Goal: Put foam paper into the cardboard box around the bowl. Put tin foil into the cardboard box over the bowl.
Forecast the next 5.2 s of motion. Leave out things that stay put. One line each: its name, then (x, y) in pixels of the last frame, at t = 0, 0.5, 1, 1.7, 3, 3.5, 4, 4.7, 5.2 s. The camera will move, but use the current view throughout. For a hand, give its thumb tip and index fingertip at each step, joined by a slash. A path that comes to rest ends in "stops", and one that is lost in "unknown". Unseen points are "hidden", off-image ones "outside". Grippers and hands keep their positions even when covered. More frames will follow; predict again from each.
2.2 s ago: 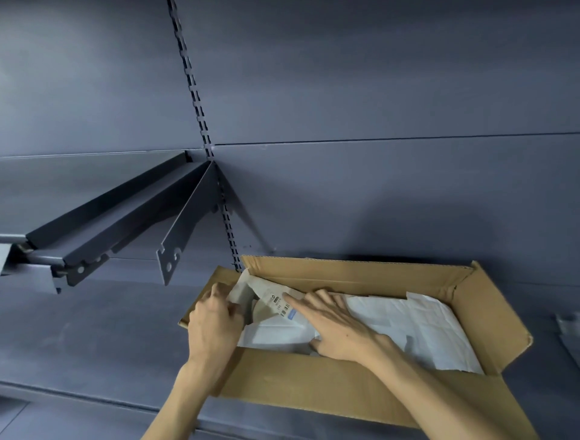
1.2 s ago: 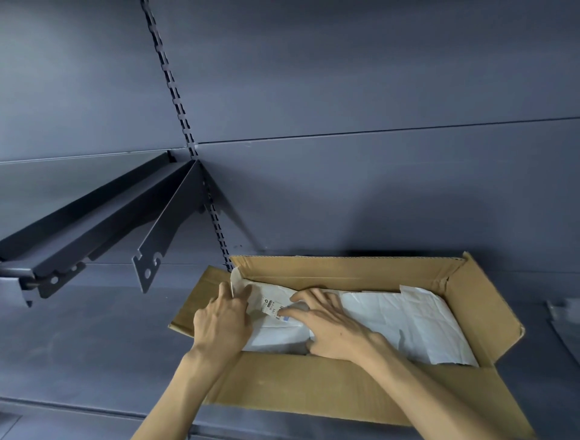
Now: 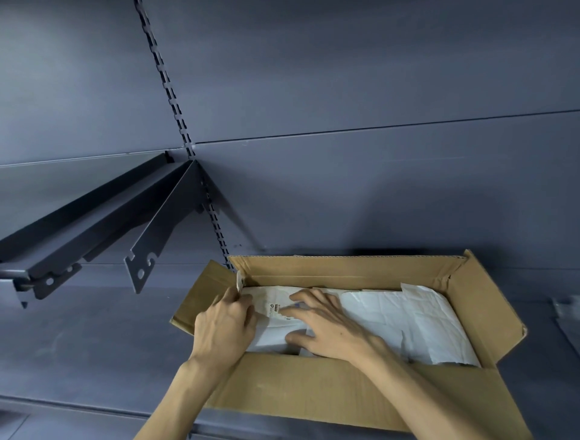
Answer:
white foam paper with label: (272, 318) (278, 317) (289, 317) (279, 306) stops
small silver foil sheet: hidden hidden hidden outside outside (377, 289) (239, 284) (286, 314) (280, 318)
small silver foil sheet: hidden hidden hidden hidden outside (449, 253) (359, 301) (365, 319) (339, 318)
left hand: (248, 309)/(249, 299) (282, 315)/(274, 314) (273, 320)/(277, 320) (463, 295)/(462, 300) outside (361, 305)/(362, 316) (211, 277)/(213, 283) (270, 298)/(275, 290) (276, 319)/(279, 301)
right hand: (287, 331)/(279, 304) (287, 334)/(283, 317) (324, 299)/(302, 287) outside outside (408, 321)/(404, 314) (364, 308)/(355, 304) (383, 320)/(373, 317) (359, 318)/(350, 314)

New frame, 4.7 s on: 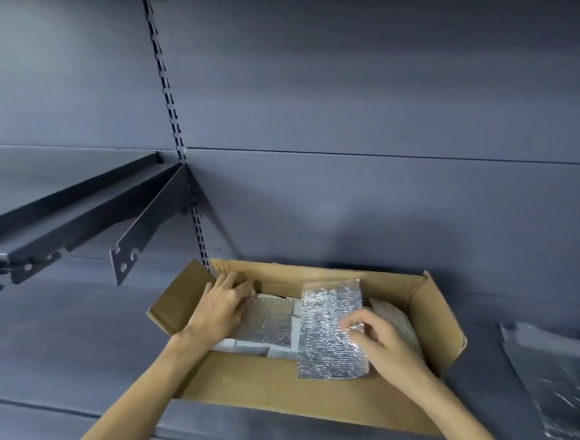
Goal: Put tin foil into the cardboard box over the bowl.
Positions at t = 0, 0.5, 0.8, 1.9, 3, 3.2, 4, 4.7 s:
small silver foil sheet: (258, 321) (252, 325) (248, 326) hidden hidden (219, 319) stops
small silver foil sheet: (332, 329) (304, 327) (284, 320) (258, 321) hidden hidden (259, 321) (259, 321)
wide silver foil sheet: (548, 381) (548, 381) (548, 381) (548, 381) (548, 381) (548, 381) outside (349, 281)
left hand: (244, 304)/(250, 296) (248, 325)/(253, 308) (246, 321)/(249, 312) (245, 346)/(262, 288) unknown
right hand: (349, 331)/(340, 328) (327, 329)/(319, 324) (301, 325)/(297, 318) (275, 358)/(271, 304) (515, 292)/(505, 274) outside outside (376, 339)/(353, 327)

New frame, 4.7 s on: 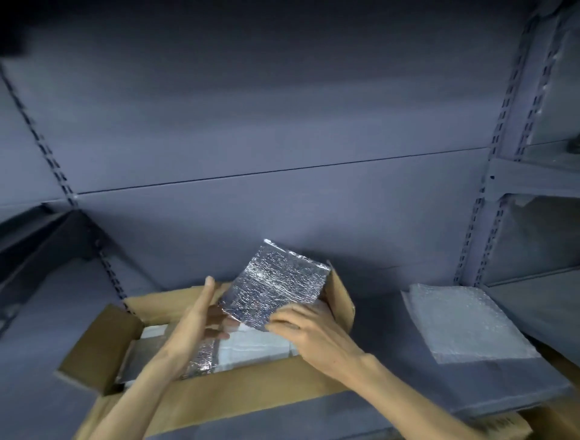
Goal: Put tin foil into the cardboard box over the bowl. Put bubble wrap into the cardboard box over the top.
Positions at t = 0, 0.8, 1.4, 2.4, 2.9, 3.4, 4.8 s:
wide silver foil sheet: (275, 286) (272, 319) (283, 321) (287, 330) (284, 332) (281, 331) (375, 312)
clear bubble wrap sheet: (469, 323) (469, 323) (469, 323) (469, 323) (469, 323) (469, 323) (457, 334)
left hand: (213, 278)/(235, 289) (245, 336)/(230, 295) (278, 355)/(280, 304) (268, 354)/(278, 313) (277, 361)/(282, 304) (287, 330)/(280, 305) (457, 313)/(432, 292)
right hand: (288, 328)/(269, 325) (300, 342)/(296, 354) (289, 322)/(285, 321) (315, 345)/(285, 306) (307, 348)/(285, 305) (307, 351)/(289, 297) (476, 372)/(470, 365)

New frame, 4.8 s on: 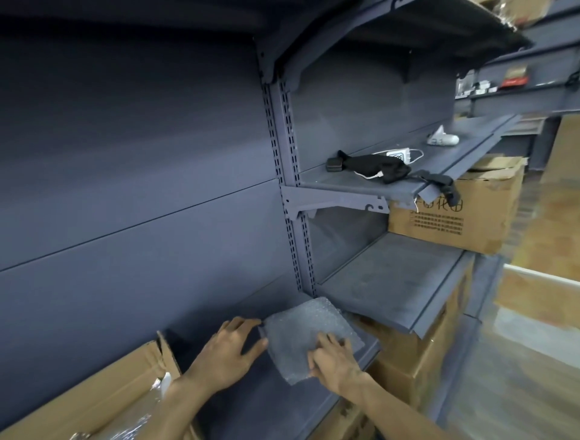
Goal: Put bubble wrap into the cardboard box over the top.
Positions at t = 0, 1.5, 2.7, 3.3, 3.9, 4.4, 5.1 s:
clear bubble wrap sheet: (308, 337) (267, 306) outside outside outside outside outside
clear bubble wrap sheet: hidden (325, 294) (119, 409) (119, 421) stops
left hand: (267, 339)/(261, 319) (246, 296)/(244, 307) outside outside outside outside outside
right hand: (319, 370)/(315, 365) (327, 280)/(331, 289) outside outside outside outside outside

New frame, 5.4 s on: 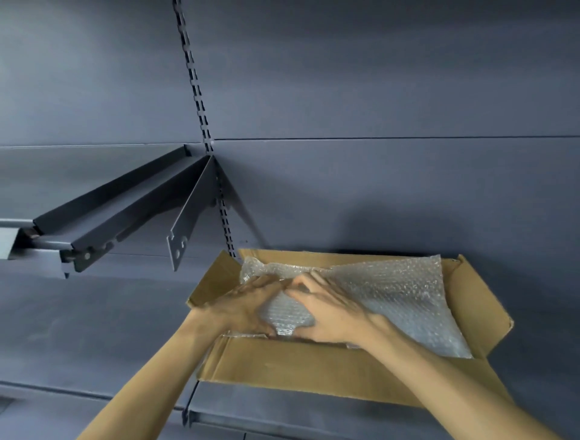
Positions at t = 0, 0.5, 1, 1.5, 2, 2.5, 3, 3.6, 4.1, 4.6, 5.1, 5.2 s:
clear bubble wrap sheet: (285, 304) (280, 308) (282, 309) (284, 309) (283, 311) (276, 313) (290, 309) stops
clear bubble wrap sheet: (399, 304) (399, 304) (399, 304) (399, 304) (399, 304) (399, 304) (402, 307) (396, 312) (398, 318) (400, 323) stops
left hand: (278, 334)/(294, 276) (261, 335)/(287, 278) (260, 339)/(285, 280) (266, 340)/(281, 285) (270, 340)/(282, 272) (254, 336)/(277, 282) (289, 307)/(296, 264) (389, 346)/(391, 288) (405, 324)/(390, 284) (397, 348)/(398, 304) (419, 331)/(400, 292) (415, 332)/(397, 290)
right hand: (292, 330)/(286, 291) (306, 340)/(295, 285) (304, 337)/(294, 281) (300, 335)/(291, 275) (308, 340)/(293, 278) (318, 332)/(281, 283) (359, 318)/(339, 268) (451, 349)/(409, 283) (427, 342)/(407, 289) (429, 355)/(407, 282) (430, 350)/(408, 290) (428, 349)/(404, 286)

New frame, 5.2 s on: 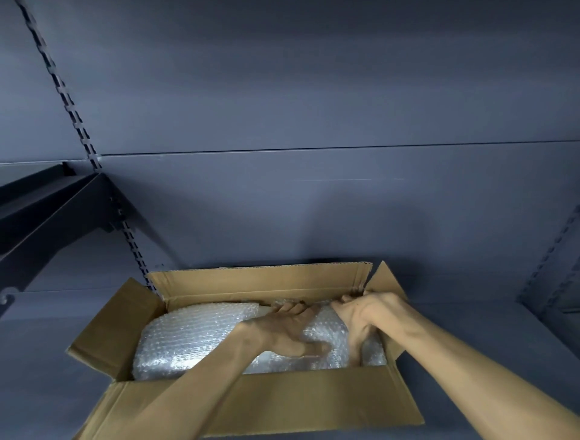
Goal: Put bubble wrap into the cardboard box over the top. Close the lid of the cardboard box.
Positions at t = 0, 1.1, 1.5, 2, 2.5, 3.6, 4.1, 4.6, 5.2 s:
clear bubble wrap sheet: (326, 336) (322, 344) (317, 343) (327, 343) (320, 342) (313, 346) stops
brown cardboard box: (254, 347) (254, 347) (254, 347) (254, 347) (254, 347) (254, 347) (254, 347) (264, 359) (256, 355)
left hand: (333, 346)/(321, 301) (327, 305)/(303, 306) (325, 350)/(317, 305) (318, 364)/(308, 302) (314, 363)/(314, 312) (249, 343)/(253, 311) (252, 336)/(250, 302) (244, 304)/(248, 277) (256, 306)/(251, 270)
right hand: (348, 360)/(330, 295) (360, 366)/(324, 293) (358, 360)/(325, 299) (373, 363)/(335, 286) (359, 361)/(323, 307) (287, 334)/(284, 306) (286, 324)/(290, 304) (366, 303)/(357, 294) (351, 338)/(344, 341)

